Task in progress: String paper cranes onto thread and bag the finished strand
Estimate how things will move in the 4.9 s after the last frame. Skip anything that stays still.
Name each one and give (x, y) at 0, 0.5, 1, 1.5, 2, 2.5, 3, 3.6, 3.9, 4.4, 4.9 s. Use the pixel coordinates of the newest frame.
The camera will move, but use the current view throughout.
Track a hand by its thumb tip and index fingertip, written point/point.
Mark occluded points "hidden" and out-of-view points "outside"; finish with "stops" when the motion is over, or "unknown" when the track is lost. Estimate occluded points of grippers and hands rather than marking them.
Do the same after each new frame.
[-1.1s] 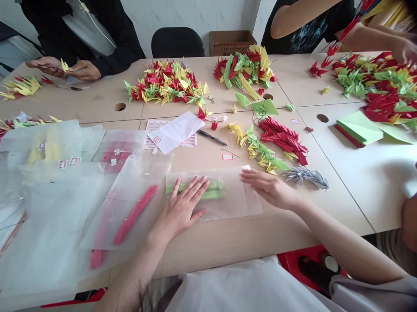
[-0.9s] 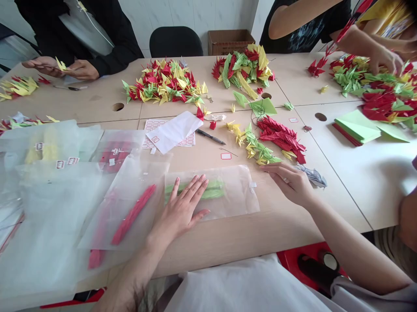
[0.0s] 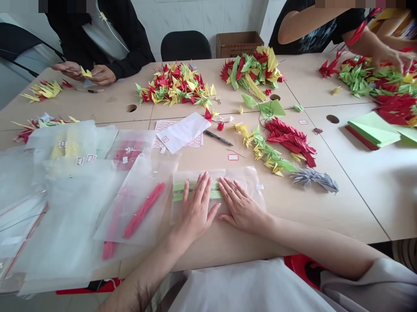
translucent bag with green paper cranes: (215, 194) (217, 193) (219, 193) (218, 193) (213, 191) (217, 193) (218, 192) (217, 188) (212, 177) (211, 173) (211, 173)
left hand: (215, 202)/(213, 177) (208, 193)/(206, 172) (209, 192)/(211, 172) (217, 178)/(233, 167) (221, 176)/(221, 158) (218, 180)/(218, 158) (227, 186)/(220, 158) (229, 191)/(220, 158) (216, 178)/(221, 159) (200, 200)/(201, 198) (199, 201)/(197, 208)
right hand: (218, 219)/(218, 185) (213, 201)/(206, 181) (211, 209)/(209, 182) (229, 216)/(216, 191) (221, 217)/(211, 193) (215, 180)/(215, 159) (232, 177)/(220, 164) (238, 200)/(229, 200) (231, 185)/(243, 190) (231, 184)/(240, 188) (232, 185)/(245, 189)

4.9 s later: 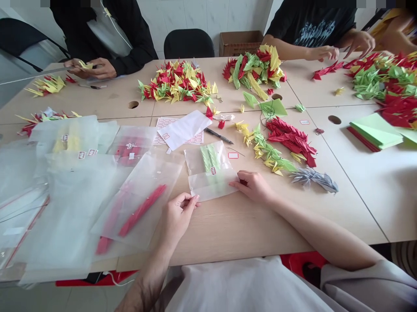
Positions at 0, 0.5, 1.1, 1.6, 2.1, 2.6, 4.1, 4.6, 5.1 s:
left hand: (198, 197)/(196, 205) (196, 195)/(193, 204) (196, 194)/(190, 202) (194, 194)/(190, 203) (191, 195)/(188, 204) (200, 196)/(200, 186) (223, 205)/(220, 179) (225, 208)/(219, 179) (223, 202)/(213, 173)
right hand: (231, 183)/(244, 187) (230, 178)/(238, 185) (230, 177)/(242, 187) (228, 178)/(241, 185) (226, 178)/(236, 186) (225, 177)/(235, 185) (206, 165)/(209, 167) (208, 166)/(207, 159) (215, 172)/(207, 164)

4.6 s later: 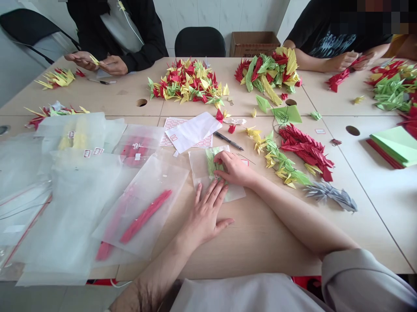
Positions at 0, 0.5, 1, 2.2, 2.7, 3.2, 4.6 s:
translucent bag with green paper cranes: (216, 176) (214, 176) (212, 176) (232, 185) (232, 193) (232, 206) (229, 179)
left hand: (233, 219)/(228, 187) (231, 212)/(223, 181) (231, 209)/(210, 176) (199, 183)/(200, 169) (208, 184)/(207, 169) (216, 179)/(214, 164) (201, 164)/(211, 164)
right hand: (217, 172)/(215, 165) (225, 180)/(216, 171) (215, 206)/(211, 173) (210, 208)/(206, 176) (248, 181)/(239, 165) (247, 183)/(250, 183) (247, 161)/(243, 162)

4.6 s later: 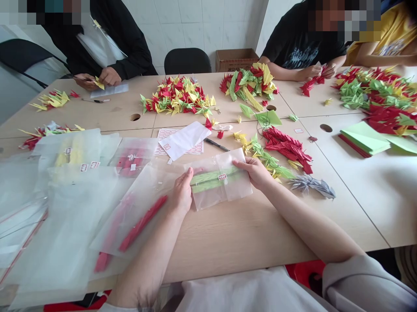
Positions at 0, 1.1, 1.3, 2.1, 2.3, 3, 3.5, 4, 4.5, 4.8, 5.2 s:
translucent bag with green paper cranes: (220, 179) (221, 186) (221, 185) (219, 186) (220, 186) (219, 184) (219, 183) (219, 182) (219, 183) (219, 184) (227, 190)
left hand: (193, 168)/(203, 168) (220, 192)/(219, 172) (219, 191)/(218, 172) (223, 196)/(219, 173) (223, 196)/(219, 173) (222, 195)/(216, 170) (226, 196)/(215, 170) (225, 197)/(213, 171) (225, 197)/(213, 170) (225, 197)/(213, 170) (223, 193)/(211, 172)
right hand: (234, 162)/(231, 163) (233, 189)/(226, 175) (236, 187)/(227, 175) (229, 190)/(222, 174) (228, 189)/(222, 174) (218, 198)/(213, 171) (217, 198)/(214, 169) (216, 200)/(214, 172) (216, 199)/(214, 172) (216, 199)/(213, 172) (240, 177)/(239, 162)

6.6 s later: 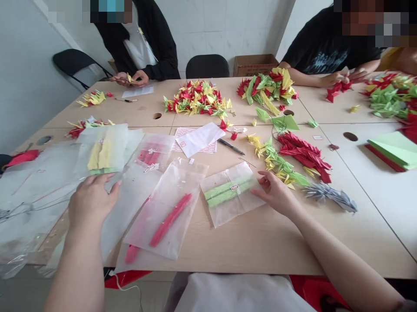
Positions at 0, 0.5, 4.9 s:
translucent bag with green paper cranes: (232, 192) (232, 188) (243, 187)
bunch of empty translucent bags: (117, 208) (110, 213) hidden
left hand: (119, 179)/(114, 174) (232, 203)/(231, 182) unknown
right hand: (252, 189)/(257, 174) (231, 206)/(227, 179) (230, 236)/(213, 204)

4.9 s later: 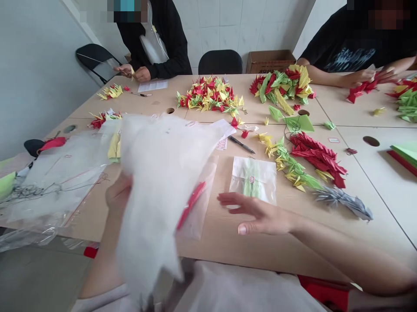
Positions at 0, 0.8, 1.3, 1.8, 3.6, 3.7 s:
bunch of empty translucent bags: hidden (242, 196) (259, 201) (261, 197) (139, 203) (140, 202)
translucent bag with red paper cranes: (192, 204) (192, 204) (192, 204) (192, 204) (157, 224) (157, 224)
translucent bag with red paper cranes: hidden (160, 216) (160, 216) (160, 216) (133, 216) (133, 216)
right hand: (239, 228)/(222, 198) (257, 196)/(253, 188) (268, 196)/(263, 190) (270, 193)/(266, 188) (209, 210)/(206, 210) (233, 201)/(229, 198)

